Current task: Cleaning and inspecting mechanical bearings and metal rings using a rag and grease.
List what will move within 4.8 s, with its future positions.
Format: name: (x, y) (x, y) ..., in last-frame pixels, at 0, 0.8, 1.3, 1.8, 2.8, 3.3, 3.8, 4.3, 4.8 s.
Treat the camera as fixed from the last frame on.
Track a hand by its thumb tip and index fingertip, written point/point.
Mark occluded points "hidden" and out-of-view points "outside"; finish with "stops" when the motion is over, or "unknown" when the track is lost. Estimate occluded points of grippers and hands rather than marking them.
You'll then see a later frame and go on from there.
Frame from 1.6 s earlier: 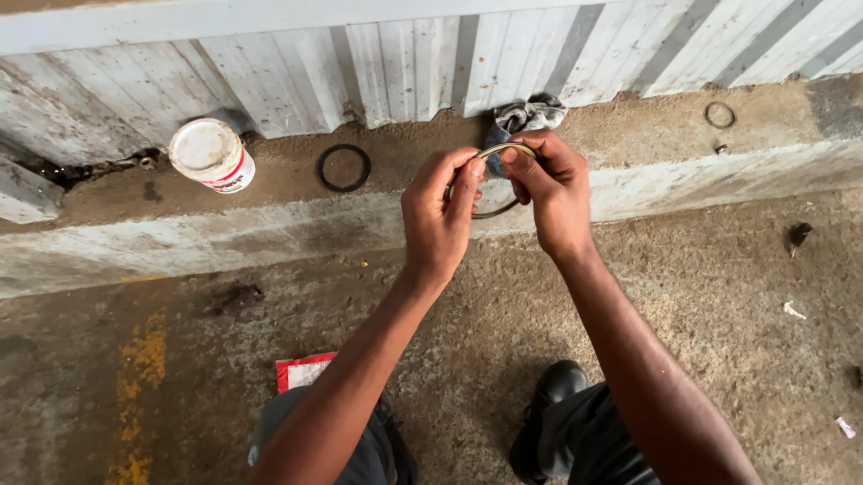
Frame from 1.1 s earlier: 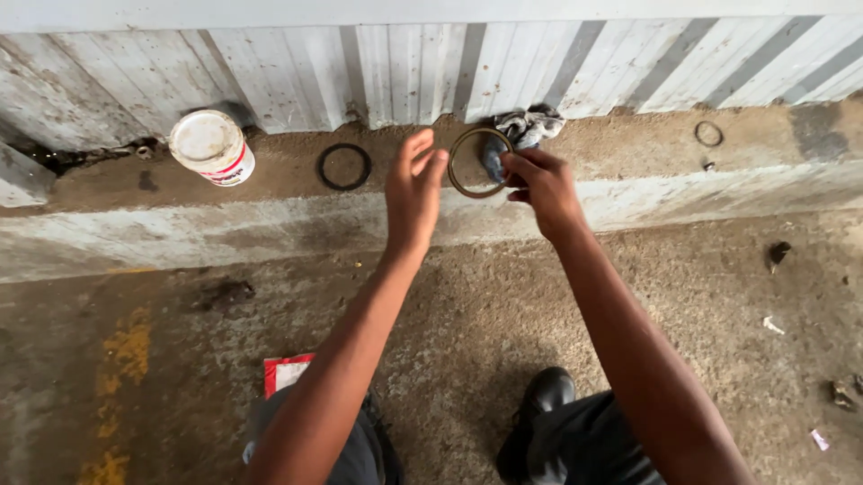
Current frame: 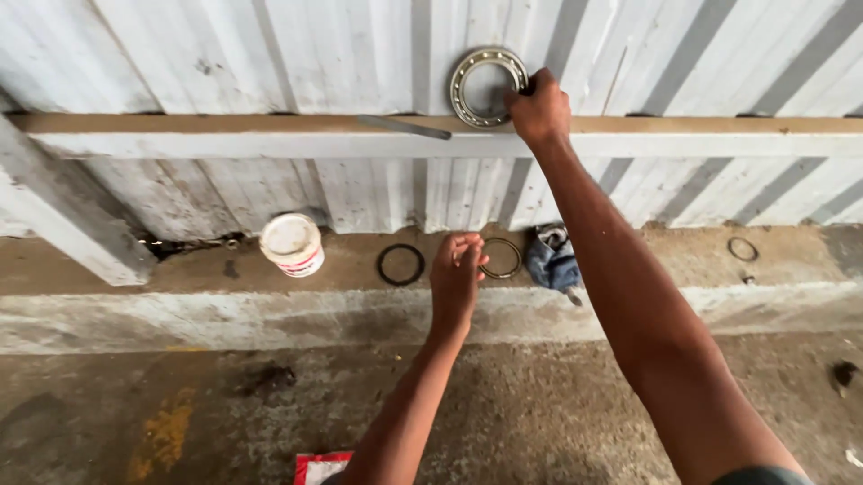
large steel ball bearing: (488, 88) (522, 321) (522, 317) (509, 317) outside (640, 459) (618, 484) (583, 467) (588, 478)
left hand: (476, 245)/(479, 240) (477, 277)/(528, 302) (513, 314)/(525, 312) (513, 302)/(523, 300) (661, 447)/outside (640, 418)/(652, 434) (605, 448)/(616, 449) (580, 433)/(588, 435) (580, 449)/(589, 448)
right hand: (508, 96)/(524, 88) (548, 309)/(539, 295) (504, 354)/(531, 267) (514, 315)/(527, 275) (738, 473)/(675, 418) (702, 441)/(665, 409) (645, 434)/(608, 409) (640, 463)/(613, 422) (612, 430)/(574, 414)

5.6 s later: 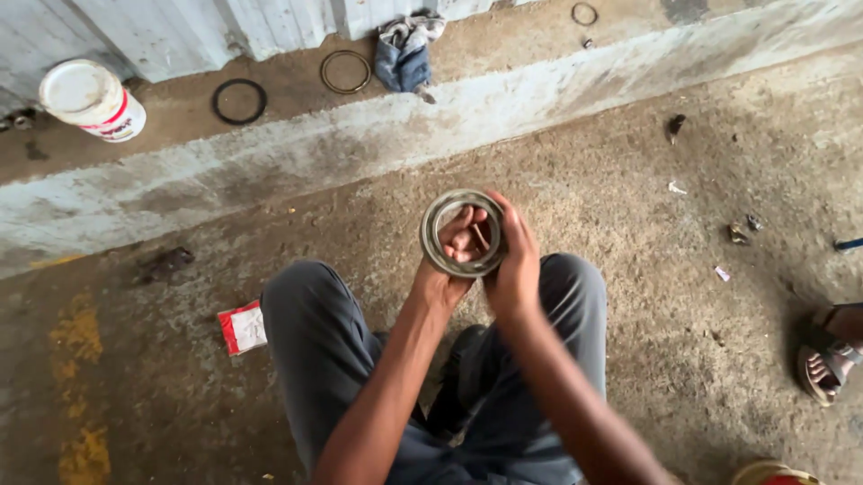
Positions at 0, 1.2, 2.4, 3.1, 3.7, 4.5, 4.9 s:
large steel ball bearing: (465, 233) (466, 233) (493, 262) (493, 247) (466, 232) (492, 252) (463, 219)
left hand: (460, 216)/(470, 215) (464, 210)/(473, 209) (481, 241)/(496, 236) (482, 229)/(495, 223) (458, 215)/(471, 209) (479, 235)/(494, 226) (454, 202)/(467, 196)
right hand: (495, 216)/(476, 202) (482, 188)/(456, 186) (487, 196)/(454, 202) (494, 182)/(463, 191) (514, 198)/(482, 189) (488, 198)/(463, 203) (513, 245)/(508, 222)

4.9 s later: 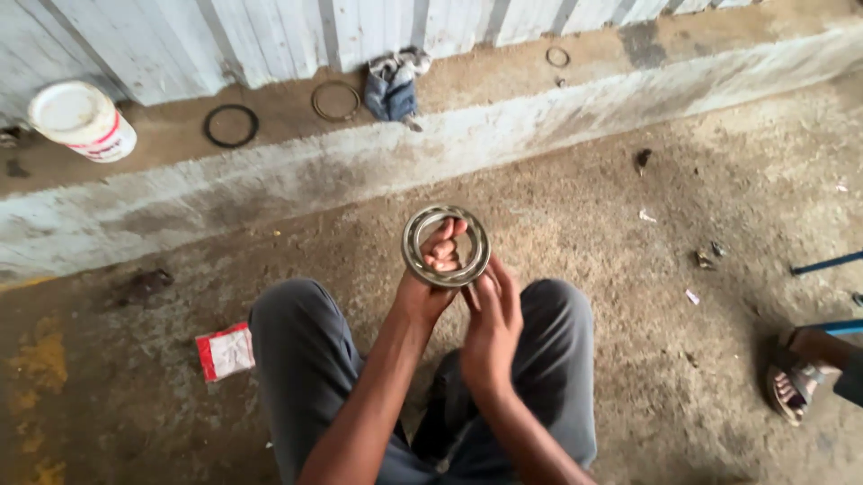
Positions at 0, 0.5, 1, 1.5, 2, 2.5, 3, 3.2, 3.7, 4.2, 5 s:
large steel ball bearing: (446, 247) (461, 255) (452, 253) (472, 277) (463, 258) (469, 226) (450, 227) (450, 232) (471, 249) (453, 240) (463, 259)
left hand: (438, 230)/(450, 225) (456, 235)/(466, 235) (446, 238)/(462, 228) (465, 258)/(477, 254) (457, 241)/(469, 235) (459, 213)/(475, 206) (444, 209)/(458, 207) (444, 221)/(457, 211) (466, 228)/(478, 227) (448, 223)/(463, 221) (455, 246)/(470, 240)
right hand: (494, 270)/(488, 249) (481, 212)/(448, 208) (516, 262)/(500, 239) (469, 231)/(441, 238) (507, 269)/(499, 243) (474, 170)/(447, 168) (492, 246)/(491, 218) (514, 227)/(497, 212) (478, 194)/(447, 203) (497, 223)/(474, 217) (485, 220)/(482, 234)

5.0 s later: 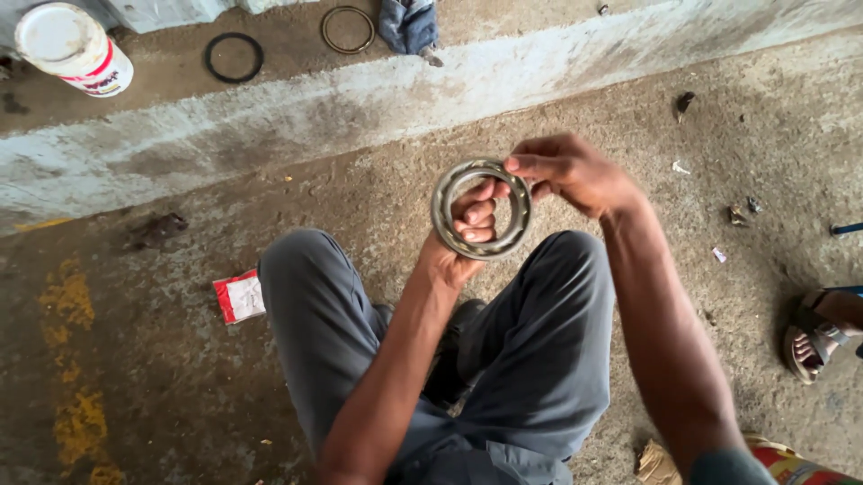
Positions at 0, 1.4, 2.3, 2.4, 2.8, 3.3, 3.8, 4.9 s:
large steel ball bearing: (481, 209) (470, 206) (482, 213) (494, 219) (498, 231) (478, 215) (506, 233) (495, 224)
left hand: (474, 193)/(491, 188) (468, 188)/(484, 186) (478, 193)/(495, 190) (484, 202)/(501, 196) (483, 204)/(505, 203) (475, 193)/(492, 191) (495, 212)/(515, 208) (489, 203)/(506, 203)
right hand: (511, 166)/(504, 181) (536, 200)/(516, 230) (558, 202)/(526, 173) (551, 170)/(504, 158) (520, 168)/(473, 180) (579, 216)/(544, 207) (523, 178)/(479, 187) (514, 171)/(473, 170)

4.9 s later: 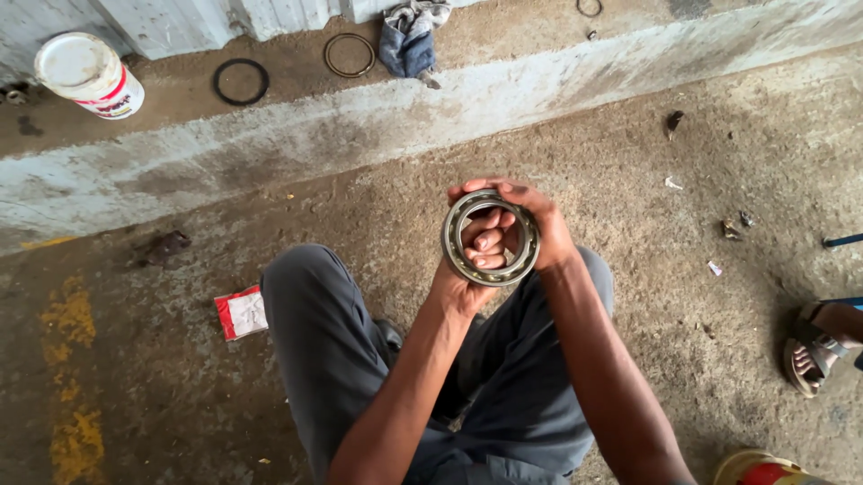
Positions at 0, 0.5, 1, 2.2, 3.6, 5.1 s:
large steel ball bearing: (491, 237) (473, 228) (494, 245) (500, 247) (503, 247) (437, 95)
left hand: (484, 218)/(501, 217) (467, 206)/(483, 205) (486, 225)/(505, 220) (490, 227)/(509, 222) (490, 227)/(509, 222) (430, 74)/(445, 68)
right hand: (507, 186)/(468, 186) (532, 239)/(517, 207) (522, 170)/(480, 175) (529, 184)/(488, 186) (517, 187)/(470, 195) (499, 94)/(478, 81)

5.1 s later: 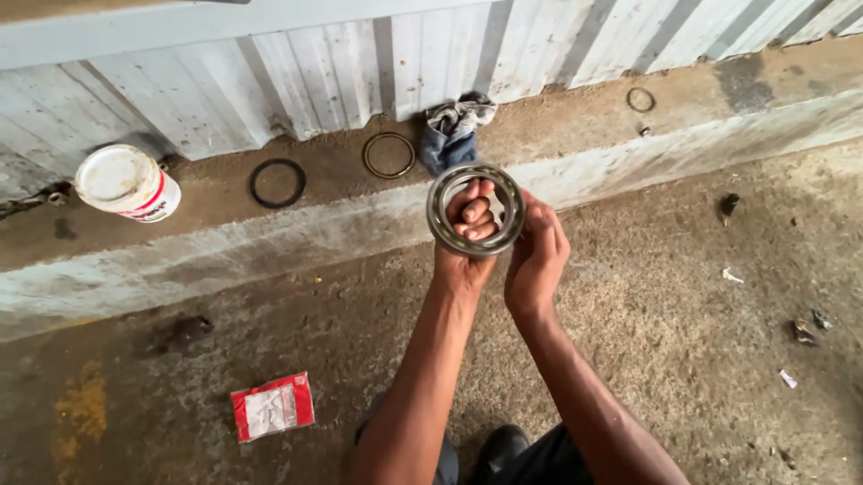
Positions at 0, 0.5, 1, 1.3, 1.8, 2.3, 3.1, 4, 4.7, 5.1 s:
large steel ball bearing: (475, 210) (507, 239) (459, 216) (499, 230) (540, 212) (543, 225) (505, 220) (476, 231) (482, 234) (474, 230)
left hand: (467, 188)/(483, 186) (500, 216)/(517, 217) (460, 198)/(466, 192) (496, 207)/(501, 214) (457, 186)/(465, 182) (473, 191)/(498, 197) (496, 216)/(505, 208) (477, 210)/(493, 209) (484, 214)/(499, 209) (471, 209)/(486, 208)
right hand: (542, 212)/(519, 194) (554, 191)/(508, 183) (522, 207)/(496, 201) (528, 223)/(484, 213) (606, 193)/(506, 185) (610, 195)/(496, 197) (541, 207)/(493, 199) (457, 285)/(497, 179) (537, 201)/(500, 191) (533, 205)/(503, 222)

